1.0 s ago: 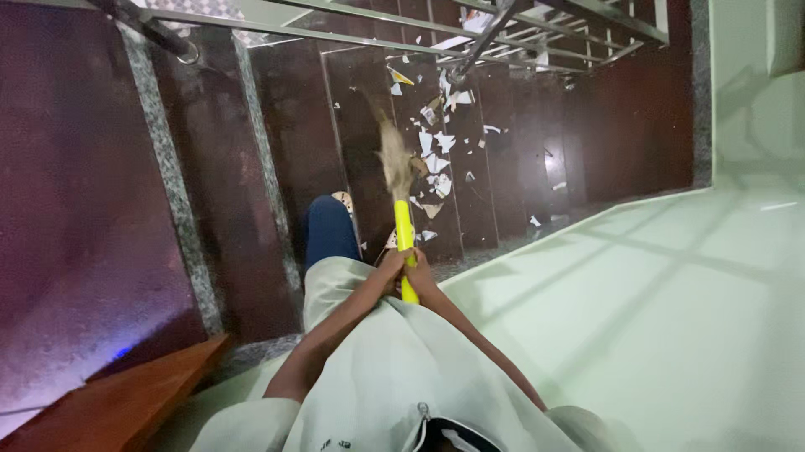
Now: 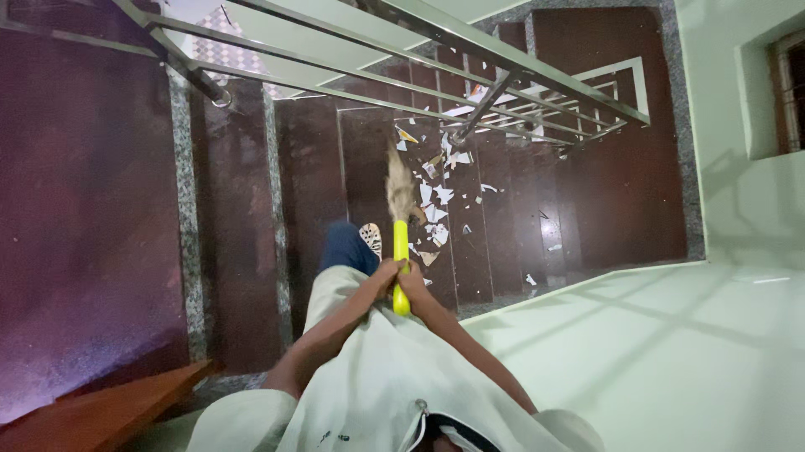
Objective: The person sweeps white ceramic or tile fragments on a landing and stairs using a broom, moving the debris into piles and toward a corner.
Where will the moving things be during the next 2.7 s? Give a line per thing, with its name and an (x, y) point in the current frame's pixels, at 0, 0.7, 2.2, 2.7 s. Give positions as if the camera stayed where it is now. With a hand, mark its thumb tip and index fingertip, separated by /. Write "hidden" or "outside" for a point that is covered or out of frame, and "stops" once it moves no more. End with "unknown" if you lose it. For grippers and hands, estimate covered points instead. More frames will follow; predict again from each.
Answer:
grass broom with yellow handle: (400, 223) (356, 182) (420, 140) (440, 131)
left hand: (411, 260)/(413, 266) (377, 213)/(379, 220) (423, 171)/(418, 179) (439, 160)/(434, 170)
right hand: (398, 260)/(395, 261) (366, 224)/(369, 211) (410, 181)/(415, 173) (424, 156)/(425, 153)

